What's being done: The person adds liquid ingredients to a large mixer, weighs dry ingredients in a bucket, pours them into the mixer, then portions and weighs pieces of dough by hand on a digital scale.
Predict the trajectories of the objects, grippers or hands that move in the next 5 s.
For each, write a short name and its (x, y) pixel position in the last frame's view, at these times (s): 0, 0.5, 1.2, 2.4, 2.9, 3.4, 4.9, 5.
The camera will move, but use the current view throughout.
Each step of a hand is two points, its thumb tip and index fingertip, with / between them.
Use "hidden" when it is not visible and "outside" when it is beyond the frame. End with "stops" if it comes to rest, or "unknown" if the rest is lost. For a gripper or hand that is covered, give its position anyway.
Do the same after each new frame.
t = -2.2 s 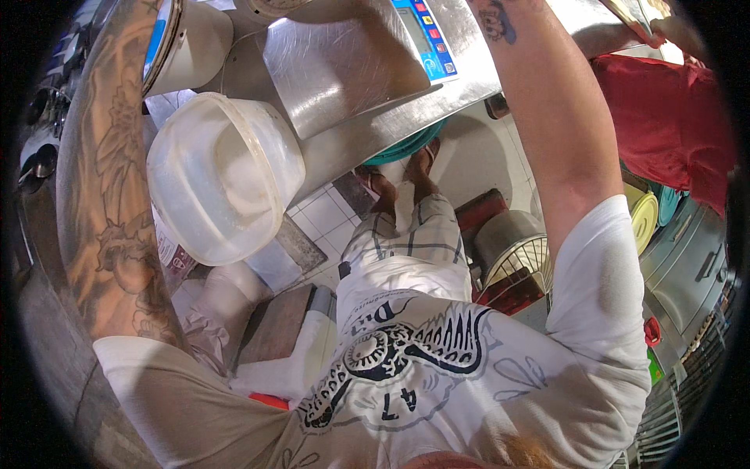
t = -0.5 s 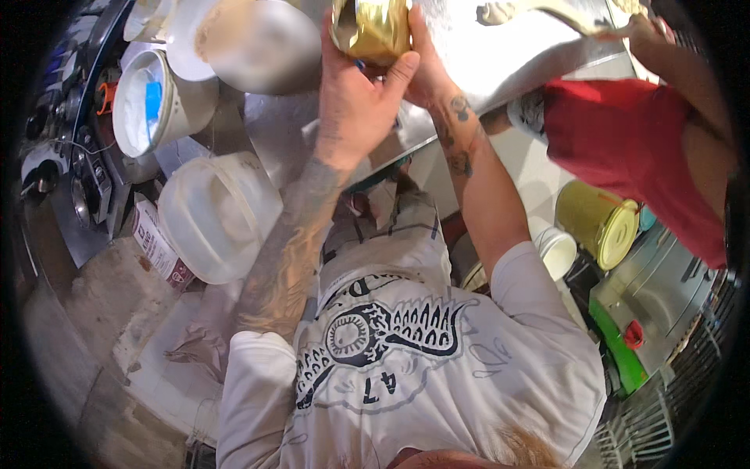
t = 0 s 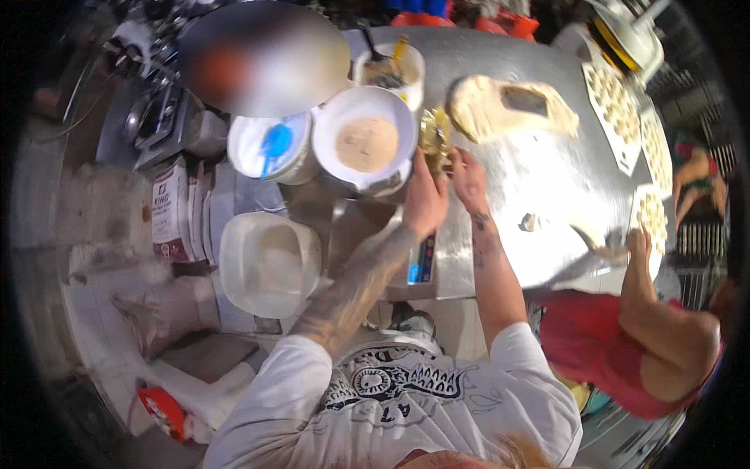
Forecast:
round green bucket lid: (384, 293) (384, 293) (384, 293) (384, 293) (384, 293) (384, 293) (397, 299) (409, 301)
left hand: (446, 179)/(422, 150) (325, 332)/(331, 302) (283, 324)/(285, 295) (282, 333)/(286, 304) (267, 334)/(275, 309) (298, 346)/(307, 333) (333, 302)/(328, 300) (345, 302)/(344, 300)
right hand: (458, 148)/(455, 146) (347, 79)/(340, 74) (356, 82)/(355, 81) (399, 81)/(402, 76) (397, 82)/(398, 72) (400, 312)/(389, 311) (401, 318)/(399, 324) (418, 310)/(416, 318)

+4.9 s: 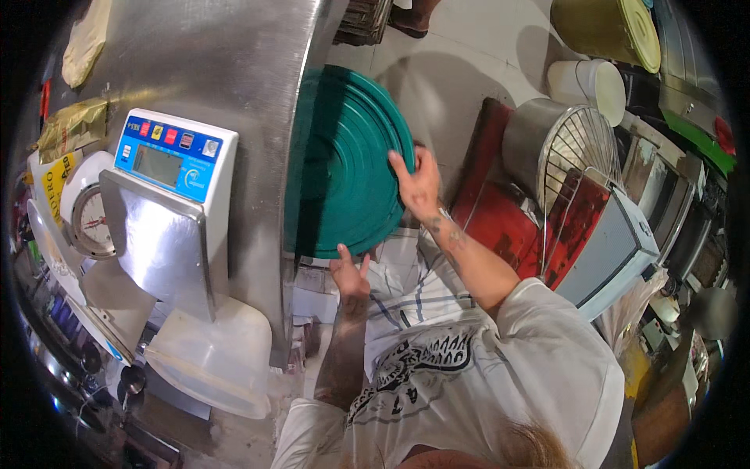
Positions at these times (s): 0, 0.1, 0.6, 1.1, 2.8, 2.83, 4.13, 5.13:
round green bucket lid: (346, 162) (349, 146) (336, 94) stops
clear plastic bag: hidden hidden (331, 136) (312, 146) (326, 193) (326, 194) (359, 148) hidden
left hand: (343, 241)/(343, 244) (345, 227)/(346, 225) (340, 163)/(347, 161) (289, 200)/(284, 194) (328, 212)/(330, 217) (326, 211)/(329, 217) (375, 217)/(372, 210) (353, 358)/(350, 352)
right hand: (395, 155)/(408, 157) (387, 126)/(406, 129) (388, 84)/(396, 72) (296, 206)/(293, 203) (344, 197)/(346, 193) (344, 199)/(346, 194) (349, 160)/(337, 144) (339, 199)/(335, 178)

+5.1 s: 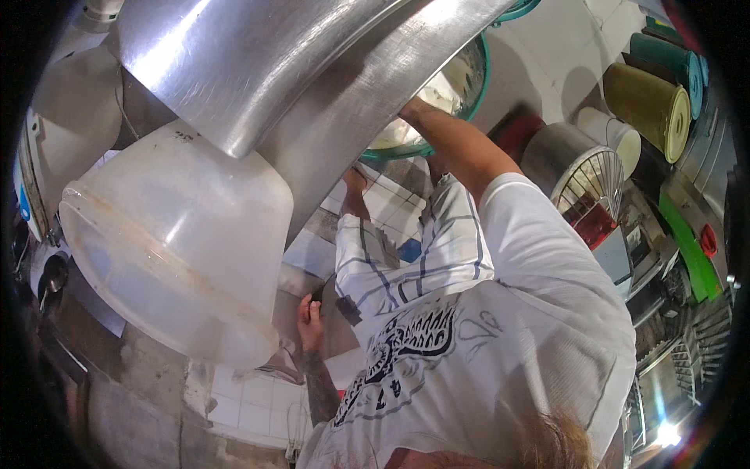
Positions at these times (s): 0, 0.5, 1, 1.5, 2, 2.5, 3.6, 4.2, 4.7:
clear plastic bag: hidden hidden (453, 117) hidden hidden hidden (590, 23) (387, 89) (395, 93)
left hand: (313, 304)/(309, 296) (319, 313)/(310, 305) (315, 300)/(304, 291) (315, 278)/(308, 273) (354, 301)/(351, 297) (343, 292)/(339, 288) (322, 295)/(319, 288) (294, 326)/(286, 316) (327, 336)/(317, 329)
right hand: (366, 124)/(366, 102) (368, 115)/(365, 106) (454, 98)/(430, 108) unknown

